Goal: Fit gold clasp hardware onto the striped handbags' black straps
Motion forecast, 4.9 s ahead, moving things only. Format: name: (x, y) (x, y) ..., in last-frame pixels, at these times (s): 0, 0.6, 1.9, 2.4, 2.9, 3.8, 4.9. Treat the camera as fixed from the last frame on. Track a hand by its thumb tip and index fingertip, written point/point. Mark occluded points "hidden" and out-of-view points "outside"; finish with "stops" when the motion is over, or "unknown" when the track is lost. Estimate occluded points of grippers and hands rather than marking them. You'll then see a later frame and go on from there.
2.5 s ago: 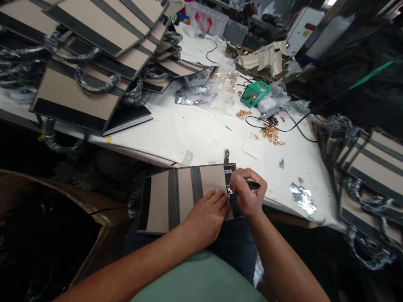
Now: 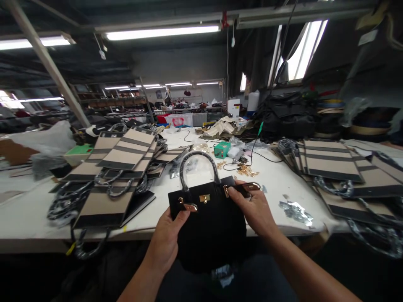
black and beige striped handbag panel: (209, 225) (217, 225) (216, 226) (214, 225) (213, 228) (212, 223) (212, 218)
cloth-wrapped hand tool: (247, 194) (240, 204) (234, 200) (221, 197) (219, 201) (215, 197) (216, 191)
left hand: (188, 208)/(190, 204) (199, 211)/(195, 205) (210, 210)/(206, 207) (208, 205)/(207, 203) (207, 205)/(207, 203) stops
right hand: (229, 189)/(227, 185) (229, 203)/(231, 210) (232, 202)/(228, 197) (218, 198)/(215, 198) (219, 203)/(214, 201) (215, 202)/(208, 204) (217, 195)/(210, 190)

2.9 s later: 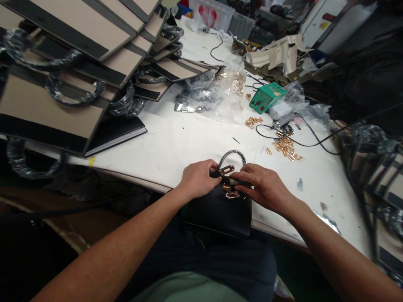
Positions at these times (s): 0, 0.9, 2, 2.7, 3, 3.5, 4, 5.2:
black and beige striped handbag panel: (217, 213) (219, 208) (224, 207) (222, 216) (218, 216) (220, 215) (216, 213) (219, 211)
cloth-wrapped hand tool: (239, 181) (237, 174) (249, 173) (244, 262) (252, 224) (262, 197) (255, 178) (235, 163)
right hand: (239, 185)/(231, 177) (233, 180)/(221, 178) (247, 180)/(237, 166) (251, 280)/(233, 247) (255, 227)/(248, 213) (274, 211)/(267, 197) (254, 185)/(257, 176) (243, 135)/(241, 145)

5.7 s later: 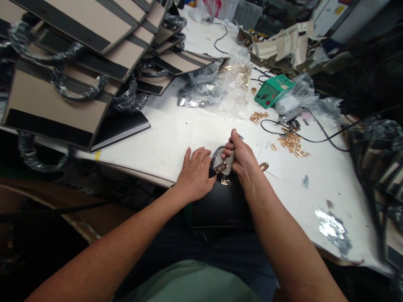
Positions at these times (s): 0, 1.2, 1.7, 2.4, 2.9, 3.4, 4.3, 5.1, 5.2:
black and beige striped handbag panel: (220, 206) (221, 208) (221, 209) (221, 204) (222, 205) (221, 205) (229, 197) (222, 202) (222, 203)
cloth-wrapped hand tool: (230, 158) (226, 160) (226, 161) (232, 160) (230, 159) (228, 160) (251, 152) (232, 160) (232, 160)
right hand: (232, 127)/(232, 142) (221, 130)/(226, 142) (220, 130)/(226, 143) (234, 130)/(235, 145) (229, 131)/(232, 144) (226, 132)/(231, 145) (272, 123)/(264, 140) (240, 128)/(239, 146) (238, 129)/(238, 146)

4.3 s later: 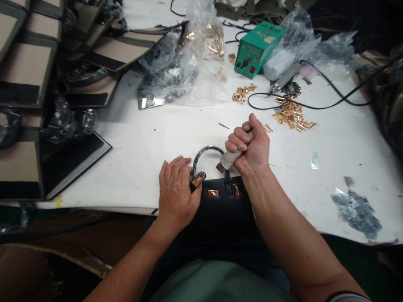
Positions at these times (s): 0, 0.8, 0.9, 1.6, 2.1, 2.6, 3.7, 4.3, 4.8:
black and beige striped handbag panel: (219, 214) (212, 222) (212, 223) (213, 223) (213, 222) (214, 225) (211, 222) outside hidden
cloth-wrapped hand tool: (234, 153) (212, 170) (212, 170) (210, 171) (210, 171) (211, 173) (268, 249) outside hidden
left hand: (198, 179)/(197, 176) (198, 183)/(197, 176) (198, 183)/(197, 176) (198, 181)/(197, 176) (198, 180)/(197, 175) (198, 180)/(197, 176) (196, 181)/(196, 179) (177, 265)/(168, 221) unknown
right hand: (254, 107)/(248, 132) (209, 128)/(218, 147) (207, 129)/(217, 147) (200, 133)/(212, 148) (198, 135)/(210, 150) (203, 135)/(214, 151) (267, 202)/(264, 210) outside/(232, 274) unknown

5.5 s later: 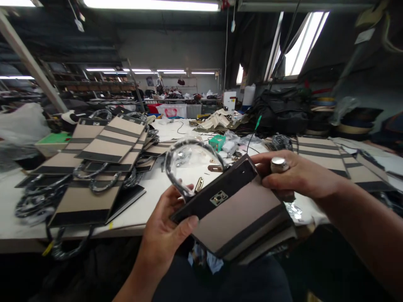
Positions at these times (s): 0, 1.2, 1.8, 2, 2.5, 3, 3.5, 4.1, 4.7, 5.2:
black and beige striped handbag panel: (239, 214) (236, 237) (237, 239) (238, 242) (240, 238) (240, 239) (236, 239) (229, 240) stops
cloth-wrapped hand tool: (277, 165) (223, 199) (228, 197) (222, 201) (239, 201) (235, 201) (226, 211) (219, 210) (212, 209) (206, 207)
left hand: (193, 215)/(180, 185) (211, 236)/(212, 234) (213, 230)/(214, 231) (213, 229)/(214, 230) (213, 230)/(213, 231) (213, 229)/(213, 230) (213, 226)/(213, 227) (213, 224)/(214, 228) (213, 222)/(214, 225) (212, 224)/(213, 219)
right hand: (264, 188)/(241, 170) (222, 208)/(215, 203) (220, 198)/(221, 196) (223, 205)/(220, 197) (238, 195)/(235, 194) (236, 211)/(232, 203) (224, 206)/(226, 207) (219, 199)/(223, 209) (212, 202)/(216, 212) (199, 202)/(205, 211)

